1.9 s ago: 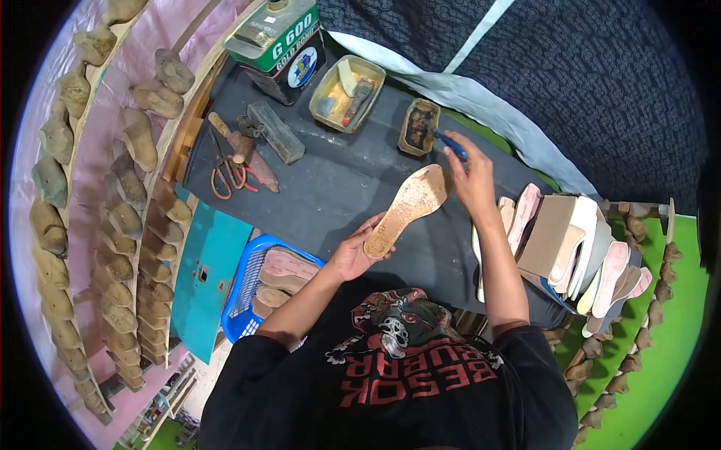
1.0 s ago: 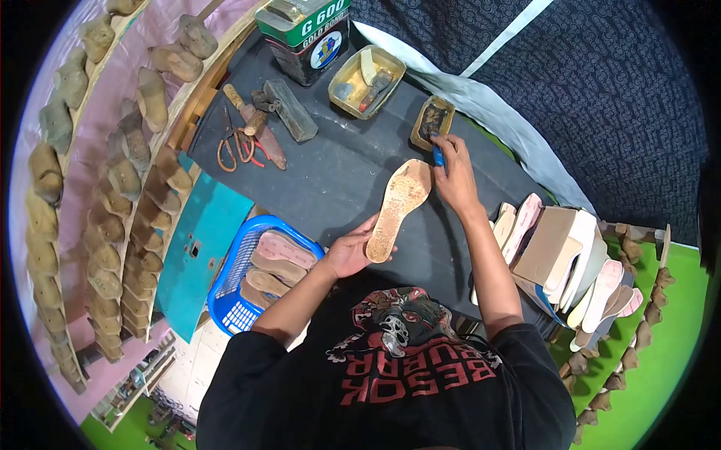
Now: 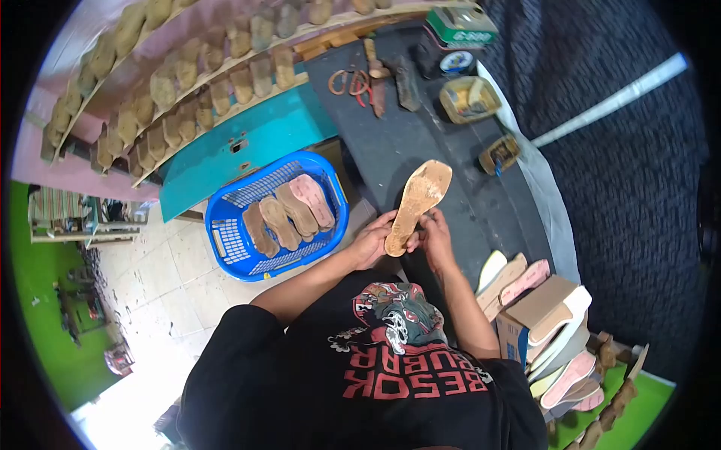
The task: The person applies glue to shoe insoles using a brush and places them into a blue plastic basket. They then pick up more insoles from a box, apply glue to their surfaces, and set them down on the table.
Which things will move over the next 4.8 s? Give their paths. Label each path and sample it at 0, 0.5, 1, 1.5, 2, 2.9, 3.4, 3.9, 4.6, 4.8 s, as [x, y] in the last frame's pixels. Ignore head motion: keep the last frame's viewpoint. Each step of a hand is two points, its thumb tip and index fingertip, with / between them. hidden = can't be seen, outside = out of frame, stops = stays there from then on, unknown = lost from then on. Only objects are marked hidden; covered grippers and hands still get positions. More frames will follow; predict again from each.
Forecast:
glue-coated tan insole: [416, 207] [322, 193] [288, 226] [270, 234] [259, 228] [261, 229] [261, 229] [261, 229] hidden hidden
left hand: [395, 227]/[408, 214] [294, 204]/[311, 195] [278, 239]/[286, 233] [256, 249]/[261, 242] [250, 236]/[259, 238] [261, 244]/[278, 246] [274, 241]/[286, 234] [421, 275]/[430, 261] [495, 283]/[495, 268] [497, 274]/[498, 265]
right hand: [424, 216]/[421, 207] [315, 214]/[314, 196] [292, 238]/[288, 227] [270, 245]/[268, 239] [249, 233]/[248, 232] [264, 239]/[259, 232] [315, 260]/[311, 250] [444, 289]/[445, 286] [479, 299]/[501, 297] [485, 297]/[505, 295]

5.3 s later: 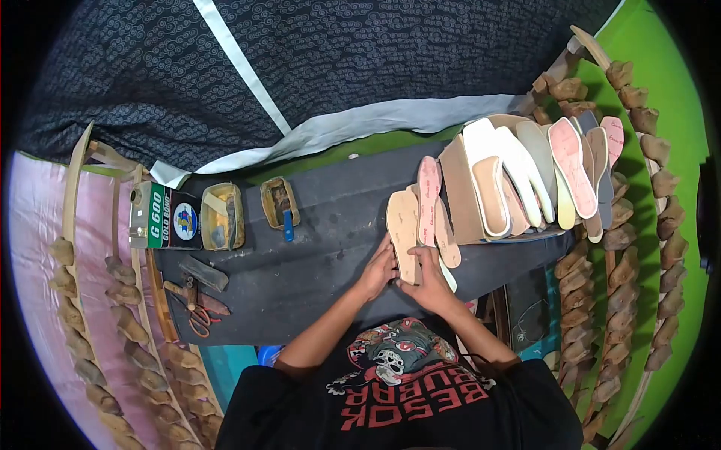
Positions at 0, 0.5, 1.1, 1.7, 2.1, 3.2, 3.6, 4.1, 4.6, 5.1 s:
blue-handled glue brush: [287, 222] [287, 222] [287, 222] [287, 222] [284, 225] [296, 200] [307, 199] [368, 205] [380, 214] [382, 209]
beige insole with small printed marks: [404, 234] [395, 249] [366, 252] [313, 284] [306, 296] [303, 277] [317, 271] [344, 254] [362, 254] [369, 262]
left hand: [391, 245]/[397, 231] [381, 251]/[393, 240] [347, 258]/[367, 251] [297, 295]/[315, 285] [290, 306]/[307, 297] [287, 285]/[307, 278] [297, 279]/[320, 274] [327, 260]/[350, 256] [343, 262]/[366, 261] [347, 273]/[370, 268]
right hand: [402, 284]/[413, 251] [405, 273]/[415, 248] [373, 275]/[379, 247] [319, 252]/[314, 222] [286, 244]/[276, 230] [296, 201]/[294, 195] [318, 190]/[314, 190] [379, 189]/[376, 190] [381, 216]/[382, 205] [383, 220]/[382, 209]

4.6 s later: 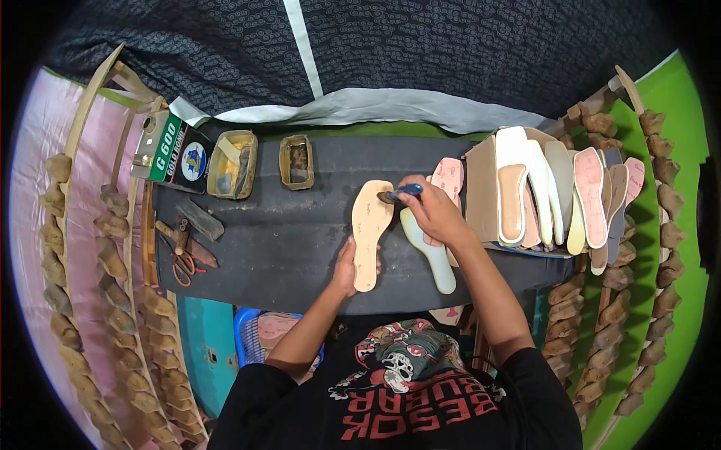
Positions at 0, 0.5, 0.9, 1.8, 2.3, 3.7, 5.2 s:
blue-handled glue brush: [401, 192] [405, 187] [402, 198] [397, 192] [390, 209] [302, 157] [379, 186]
beige insole with small printed marks: [370, 233] [375, 243] [372, 243] [368, 240] [362, 236] [307, 261] [356, 250]
left hand: [350, 235]/[373, 239] [352, 247]/[376, 247] [351, 249]/[375, 248] [345, 245]/[368, 246] [342, 240]/[365, 242] [290, 268]/[314, 263] [335, 250]/[358, 253]
right hand: [404, 193]/[407, 183] [407, 197]/[408, 186] [405, 203]/[408, 192] [396, 202]/[400, 192] [388, 217]/[392, 205] [293, 163]/[295, 151] [374, 192]/[377, 183]

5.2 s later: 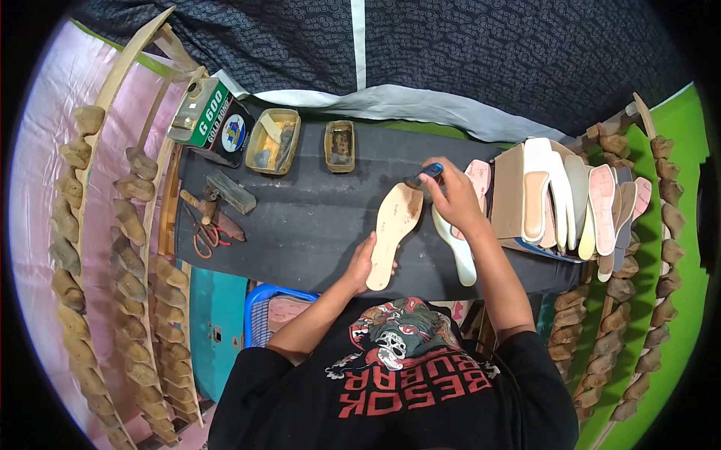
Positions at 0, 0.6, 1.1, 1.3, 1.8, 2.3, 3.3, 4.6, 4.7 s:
blue-handled glue brush: [425, 174] [442, 192] [447, 201] [435, 217] [413, 216] [423, 202] [465, 202] [425, 207] [430, 201]
beige insole with small printed marks: [392, 234] [403, 241] [407, 244] [404, 241] [383, 243] [387, 248] [414, 252] [400, 242] [402, 239]
left hand: [373, 232]/[393, 237] [383, 241]/[405, 245] [386, 245]/[408, 247] [384, 243]/[405, 245] [363, 245]/[387, 247] [366, 249]/[389, 252] [395, 253]/[417, 259] [383, 237]/[409, 245] [384, 235]/[410, 244]
right hand: [424, 178]/[427, 170] [441, 198]/[444, 186] [447, 206]/[453, 195] [436, 224]/[440, 212] [415, 223]/[420, 212] [423, 209]/[427, 197] [464, 206]/[468, 195] [421, 214]/[427, 196] [426, 208]/[432, 192]

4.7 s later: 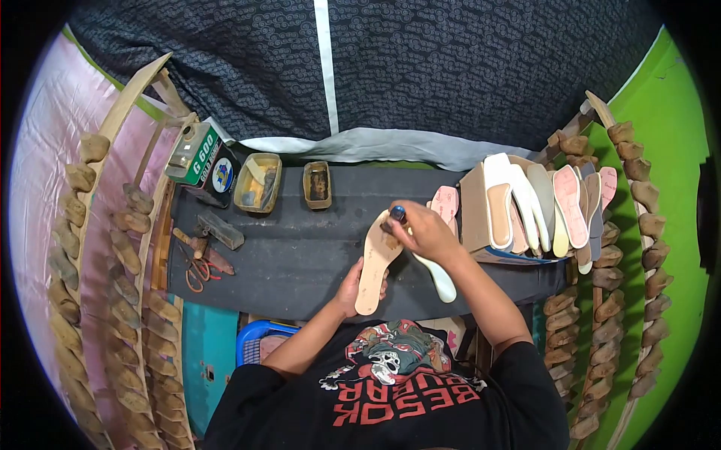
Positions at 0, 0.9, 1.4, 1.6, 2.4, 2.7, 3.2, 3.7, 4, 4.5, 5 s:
blue-handled glue brush: [394, 217] [401, 221] [390, 223] [404, 208] [414, 217] [400, 234] [413, 237] [435, 229] [428, 242] [385, 222] [320, 171]
beige insole with small printed marks: [377, 260] [384, 267] [391, 271] [393, 272] [397, 270] [398, 267] [400, 265] [399, 256] [396, 263] [367, 261] [328, 263]
left hand: [361, 257]/[385, 264] [370, 262]/[393, 267] [376, 265]/[401, 272] [377, 266]/[401, 271] [379, 267]/[404, 271] [379, 263]/[405, 274] [384, 264]/[407, 270] [380, 258]/[405, 264] [379, 267]/[405, 269] [351, 266]/[375, 267] [311, 268]/[333, 267]
right hand: [391, 224]/[395, 210] [399, 229]/[403, 214] [388, 234]/[395, 221] [398, 219]/[407, 208] [409, 229]/[418, 218] [398, 246]/[403, 231] [411, 243]/[415, 228] [433, 239]/[438, 226] [426, 250]/[428, 236] [385, 227]/[387, 215] [317, 175]/[323, 170]

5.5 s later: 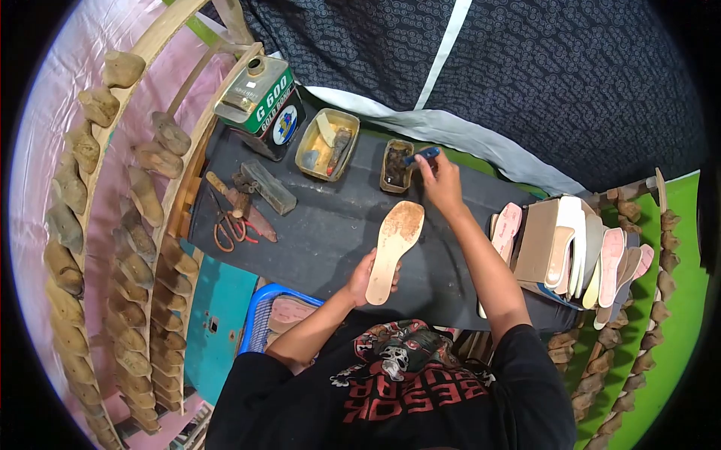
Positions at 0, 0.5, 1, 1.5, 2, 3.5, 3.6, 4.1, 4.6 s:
blue-handled glue brush: [421, 156] [482, 196] [520, 232] [512, 251] [522, 247] [502, 268] [509, 261] [507, 257] [498, 263]
beige insole with small printed marks: [393, 250] [417, 249] [462, 265] [458, 277] [459, 266] [466, 268] [470, 270] [468, 274] [461, 267]
left hand: [375, 249]/[397, 257] [400, 246]/[423, 255] [447, 261]/[468, 268] [441, 276]/[465, 281] [443, 263]/[466, 270] [448, 270]/[467, 275] [452, 270]/[472, 275] [454, 276]/[466, 265] [446, 272]/[455, 259]
right hand: [418, 158]/[425, 160] [481, 192]/[486, 189] [514, 236]/[523, 226] [507, 255]/[516, 245] [516, 248]/[527, 240] [499, 271]/[507, 264] [505, 264]/[514, 257] [502, 261]/[511, 253] [492, 267]/[499, 256]

